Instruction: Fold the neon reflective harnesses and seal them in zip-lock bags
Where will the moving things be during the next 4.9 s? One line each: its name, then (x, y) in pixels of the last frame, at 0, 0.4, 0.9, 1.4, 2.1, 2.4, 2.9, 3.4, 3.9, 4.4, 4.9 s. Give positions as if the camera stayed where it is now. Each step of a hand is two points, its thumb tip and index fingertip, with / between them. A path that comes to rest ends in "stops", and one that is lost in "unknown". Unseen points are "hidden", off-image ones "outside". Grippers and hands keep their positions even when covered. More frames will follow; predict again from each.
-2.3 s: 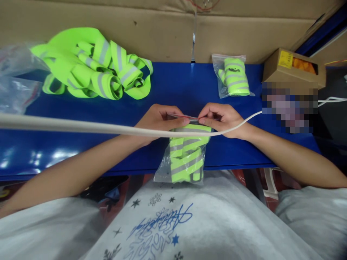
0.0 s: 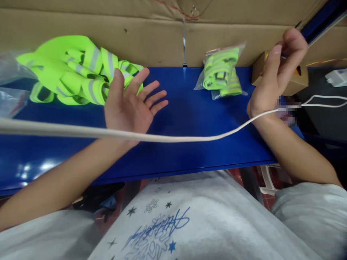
zip-lock bag with folded neon harness: (232, 86) (232, 86) (232, 86) (232, 86) (244, 69) (244, 75) stops
neon reflective harness with black buckle: (98, 71) (98, 71) (98, 71) (98, 71) (98, 71) (98, 71) (98, 71) (98, 71) (121, 75) (164, 113) (163, 84)
neon reflective harness: (57, 67) (57, 67) (57, 67) (57, 67) (57, 67) (57, 67) (57, 67) (57, 67) (57, 67) (57, 67) (87, 104)
left hand: (119, 65)/(155, 71) (181, 132)/(183, 129) (203, 93)/(202, 82) unknown
right hand: (204, 101)/(199, 90) (198, 121)/(191, 117) (198, 119)/(192, 116) (207, 104)/(203, 104) (230, 87)/(230, 78) (210, 100)/(204, 83) (201, 112)/(193, 107) (202, 111)/(194, 109) (201, 112)/(192, 107) (193, 130)/(185, 122) (215, 95)/(214, 85)

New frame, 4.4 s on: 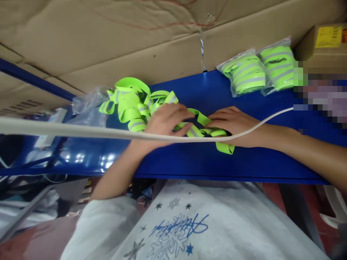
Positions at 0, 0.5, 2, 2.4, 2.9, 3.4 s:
neon reflective harness with black buckle: (182, 121) (176, 96) (183, 130) (179, 138) (199, 134) (186, 109)
neon reflective harness: (129, 103) (130, 118) (125, 108) stops
left hand: (191, 130)/(193, 117) (145, 89)/(130, 80) unknown
right hand: (213, 135)/(206, 126) (237, 96)/(236, 85) (221, 106)/(238, 128) (211, 130)/(204, 103) (228, 98)/(231, 92) (242, 91)/(241, 73)

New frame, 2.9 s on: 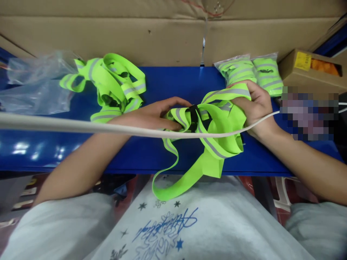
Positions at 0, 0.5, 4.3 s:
neon reflective harness with black buckle: (209, 126) (193, 99) (202, 79)
left hand: (182, 126)/(190, 109) (155, 71)/(146, 65) (219, 29)/outside
right hand: (226, 97)/(229, 91) (237, 93)/(240, 74) outside

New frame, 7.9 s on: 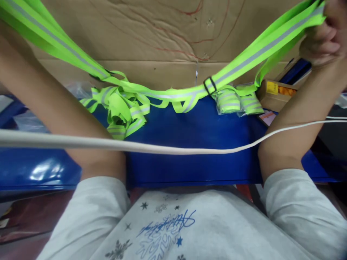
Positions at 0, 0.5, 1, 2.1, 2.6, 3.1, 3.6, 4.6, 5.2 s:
neon reflective harness with black buckle: hidden (176, 98) (184, 94) (187, 97) (187, 96) (188, 97) (189, 97) (202, 57) (182, 45)

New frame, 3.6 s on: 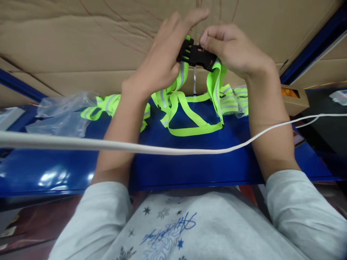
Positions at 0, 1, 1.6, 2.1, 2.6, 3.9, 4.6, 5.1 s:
neon reflective harness with black buckle: (187, 101) (197, 65) (179, 53) (184, 118) (187, 126) (186, 131) (186, 122) (185, 118)
right hand: (199, 41)/(202, 53) (204, 9)/(179, 17) (182, 69)/(181, 47) (208, 89)/(203, 87) (213, 89)/(204, 81) (208, 115)/(199, 92) (205, 93)/(200, 80) (189, 82)/(192, 88)

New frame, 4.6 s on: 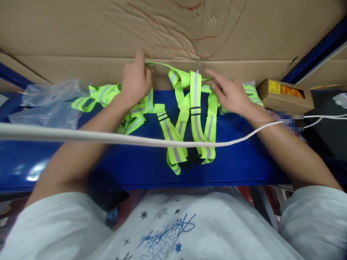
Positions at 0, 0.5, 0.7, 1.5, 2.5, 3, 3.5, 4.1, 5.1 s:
neon reflective harness with black buckle: (187, 119) (186, 115) (186, 116) (187, 119) (184, 126) (185, 125) (188, 121) (189, 121) (189, 127)
left hand: (147, 71)/(153, 57) (156, 49)/(155, 36) (153, 43)/(152, 30) (165, 70)/(163, 64) (167, 120)/(169, 119) (174, 137)/(174, 135) (195, 142)/(208, 144) (193, 146)/(200, 145) (172, 142)/(171, 143)
right hand: (209, 88)/(204, 74) (193, 76)/(195, 83) (190, 79)/(193, 77) (208, 77)/(214, 77) (206, 112)/(202, 105) (237, 123)/(230, 130) (231, 138)/(215, 140) (231, 140)/(218, 141) unknown

